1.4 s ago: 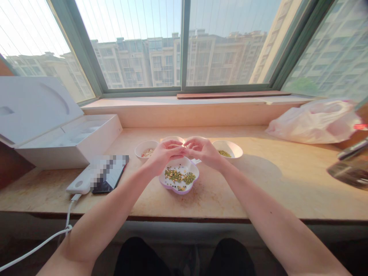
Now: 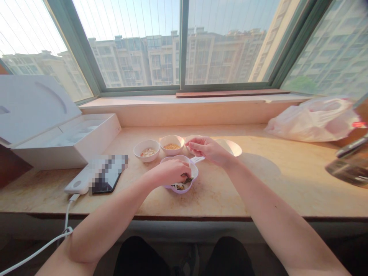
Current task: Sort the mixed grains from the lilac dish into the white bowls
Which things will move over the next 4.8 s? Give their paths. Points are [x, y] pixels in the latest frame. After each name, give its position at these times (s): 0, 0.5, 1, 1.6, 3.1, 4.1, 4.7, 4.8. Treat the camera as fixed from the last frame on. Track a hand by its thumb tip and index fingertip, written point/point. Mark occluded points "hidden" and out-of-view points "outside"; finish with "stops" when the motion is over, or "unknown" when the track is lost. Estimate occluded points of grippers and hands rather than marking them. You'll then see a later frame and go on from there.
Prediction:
pinch of mixed grains: [189, 146] [195, 138] [221, 141] hidden hidden hidden hidden hidden
pinch of mixed grains: [186, 178] [187, 172] [188, 163] [186, 149] [195, 142] hidden hidden hidden
pinch of mixed grains: hidden hidden hidden hidden [185, 175] [185, 148] [186, 155] [185, 153]
left hand: [184, 176]/[187, 181] [184, 175]/[190, 177] [187, 166]/[192, 167] [184, 155]/[188, 151] [181, 173]/[186, 180] [181, 152]/[186, 148] [187, 159]/[188, 156] [186, 157]/[187, 151]
right hand: [188, 145]/[186, 149] [194, 137]/[191, 141] [222, 144]/[221, 145] [188, 150]/[186, 151] [195, 143]/[193, 142] [188, 146]/[185, 147] [182, 161]/[188, 165] [183, 155]/[186, 161]

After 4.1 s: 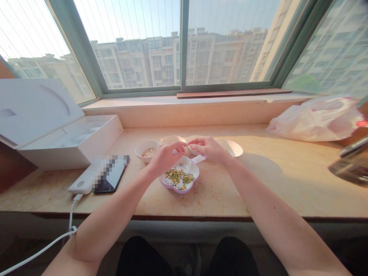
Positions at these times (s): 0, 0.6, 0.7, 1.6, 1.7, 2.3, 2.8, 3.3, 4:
pinch of mixed grains: [186, 148] [187, 155] [186, 153] [195, 149] [194, 148] [198, 146] [220, 146] hidden hidden
pinch of mixed grains: hidden hidden hidden [186, 173] [186, 173] [186, 167] [188, 159] [187, 152] [185, 154]
left hand: [182, 153]/[187, 148] [188, 159]/[189, 156] [187, 157]/[188, 151] [186, 174]/[188, 180] [185, 173]/[185, 180] [187, 173]/[186, 174] [189, 160]/[189, 164] [186, 156]/[186, 158] [187, 158]/[181, 159]
right hand: [190, 147]/[186, 147] [184, 161]/[189, 165] [184, 155]/[188, 161] [196, 146]/[196, 154] [196, 145]/[196, 153] [198, 140]/[200, 149] [221, 146]/[221, 149] [190, 147]/[190, 151] [184, 158]/[186, 162]

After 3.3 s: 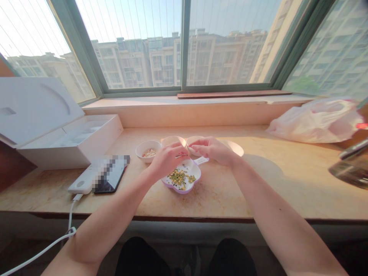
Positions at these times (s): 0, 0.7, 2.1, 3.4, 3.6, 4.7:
pinch of mixed grains: [187, 153] [186, 155] [191, 152] [223, 145] hidden hidden
left hand: [186, 156]/[186, 158] [187, 158]/[182, 159] [180, 169]/[188, 176] [173, 144]/[178, 145] [172, 145]/[177, 146] [177, 148]/[180, 152]
right hand: [191, 147]/[191, 151] [185, 158]/[187, 162] [189, 154]/[191, 158] [225, 150]/[224, 150] [210, 143]/[208, 144] [170, 175]/[173, 178]

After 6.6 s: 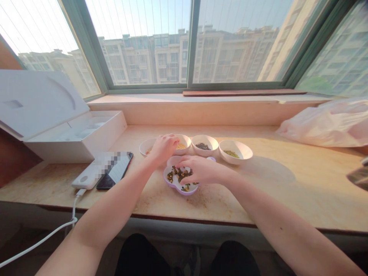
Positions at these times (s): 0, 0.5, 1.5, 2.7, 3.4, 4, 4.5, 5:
pinch of mixed grains: hidden hidden hidden hidden hidden [177, 172] [178, 164] [190, 147]
left hand: [177, 142]/[178, 148] [177, 142]/[178, 144] [180, 142]/[184, 142] [182, 143]/[182, 147] [178, 142]/[180, 142] [180, 143]/[182, 144] [180, 143]/[182, 144] [182, 149]/[183, 155]
right hand: [181, 184]/[181, 177] [180, 180]/[181, 183] [184, 165]/[179, 156] [185, 161]/[178, 149] [175, 182]/[172, 173] [178, 174]/[179, 177] [180, 168]/[177, 168] [191, 146]/[190, 142]

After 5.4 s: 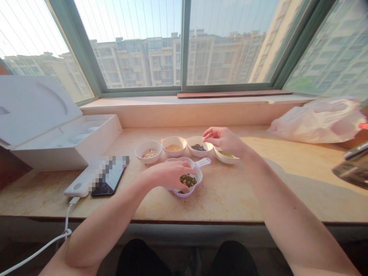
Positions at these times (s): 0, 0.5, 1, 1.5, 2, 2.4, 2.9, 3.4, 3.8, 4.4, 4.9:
pinch of mixed grains: [205, 139] [220, 145] [220, 146] hidden hidden hidden hidden hidden hidden hidden hidden
pinch of mixed grains: hidden [189, 180] [189, 175] [191, 158] [185, 145] [187, 149] [221, 147] [223, 150] hidden hidden hidden
pinch of mixed grains: hidden hidden hidden hidden hidden hidden hidden [185, 175] [190, 163] [185, 153] [192, 150]
left hand: [188, 191]/[195, 180] [187, 180]/[190, 184] [190, 177]/[188, 181] [194, 159]/[189, 164] [186, 141]/[187, 147] [190, 149]/[188, 160] unknown
right hand: [203, 141]/[203, 139] [223, 151]/[220, 149] [223, 152]/[221, 151] [211, 139]/[212, 142] [187, 147]/[186, 145] [186, 149]/[185, 151] [220, 150]/[224, 153] [226, 157]/[226, 157] [218, 147]/[218, 148] [184, 155]/[188, 162] [190, 150]/[190, 154]

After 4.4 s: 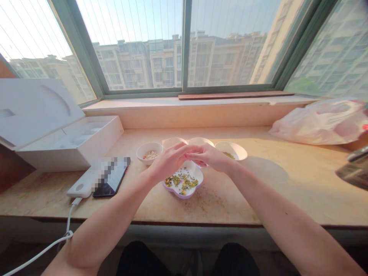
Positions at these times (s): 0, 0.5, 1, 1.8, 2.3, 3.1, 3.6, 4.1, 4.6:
pinch of mixed grains: [186, 154] [193, 151] [195, 151] [207, 140] [224, 149] hidden hidden hidden hidden
pinch of mixed grains: hidden hidden [177, 180] [189, 161] [191, 156] [190, 152] [192, 147] [192, 150] [198, 145]
left hand: [188, 157]/[198, 152] [181, 167]/[182, 170] [177, 176]/[177, 182] [185, 163]/[195, 165] [186, 161]/[200, 156] [184, 157]/[197, 152] [184, 181]/[192, 174] [181, 177]/[190, 183] [182, 174]/[188, 180]
right hand: [185, 157]/[189, 164] [191, 151]/[191, 156] [196, 146]/[198, 154] [205, 143]/[206, 145] [225, 154]/[225, 154] [184, 158]/[183, 161] [190, 151]/[191, 150] [188, 155]/[190, 154] [196, 146]/[198, 147]

